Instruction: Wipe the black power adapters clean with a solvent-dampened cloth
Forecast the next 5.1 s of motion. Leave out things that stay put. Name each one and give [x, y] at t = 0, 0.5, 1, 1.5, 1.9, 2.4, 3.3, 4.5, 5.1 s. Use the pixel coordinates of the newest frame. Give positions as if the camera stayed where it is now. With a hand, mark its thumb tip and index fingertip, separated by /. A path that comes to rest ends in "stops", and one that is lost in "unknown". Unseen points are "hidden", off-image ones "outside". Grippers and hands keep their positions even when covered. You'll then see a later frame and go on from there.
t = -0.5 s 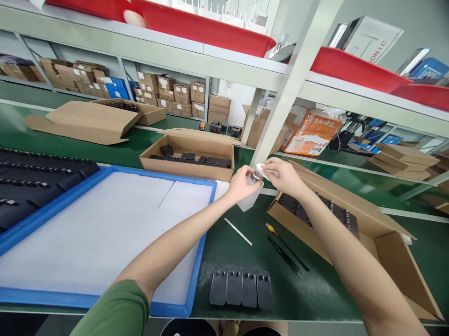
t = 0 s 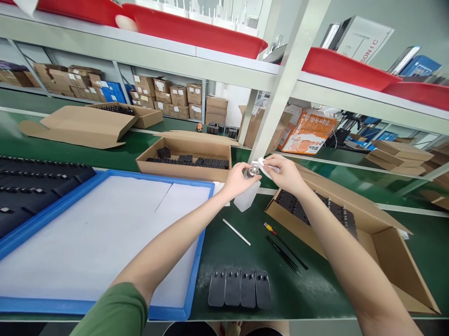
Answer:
small white cloth: [261, 164] [265, 164] [253, 173] [254, 172] [256, 171] [256, 170] [250, 168] stops
left hand: [260, 178]/[253, 173] [259, 180]/[252, 175] [258, 181]/[251, 177] [259, 180]/[252, 177] [259, 178]/[252, 175] [260, 190]/[249, 173] [256, 192]/[249, 180] [256, 192]/[249, 182] [257, 181]/[253, 177]
right hand: [265, 166]/[259, 168] [267, 166]/[261, 168] [260, 175]/[252, 179] [260, 175]/[252, 180] [261, 174]/[254, 178] [258, 172]/[253, 174] [250, 177]/[250, 172] [255, 172]/[252, 178] [255, 172]/[251, 175]

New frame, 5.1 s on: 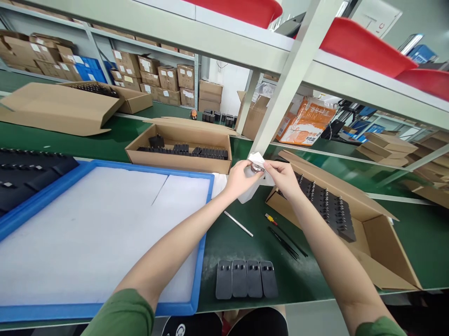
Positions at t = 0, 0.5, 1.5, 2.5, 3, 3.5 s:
small white cloth: [257, 160] [268, 149] [256, 156] [256, 160] [254, 163] [253, 162]
left hand: [261, 172]/[257, 169] [260, 182]/[252, 164] stops
right hand: [261, 163]/[255, 167] [265, 157]/[263, 153] [255, 169]/[252, 163] [258, 170]/[254, 166] [257, 173]/[252, 173] [259, 170]/[253, 172]

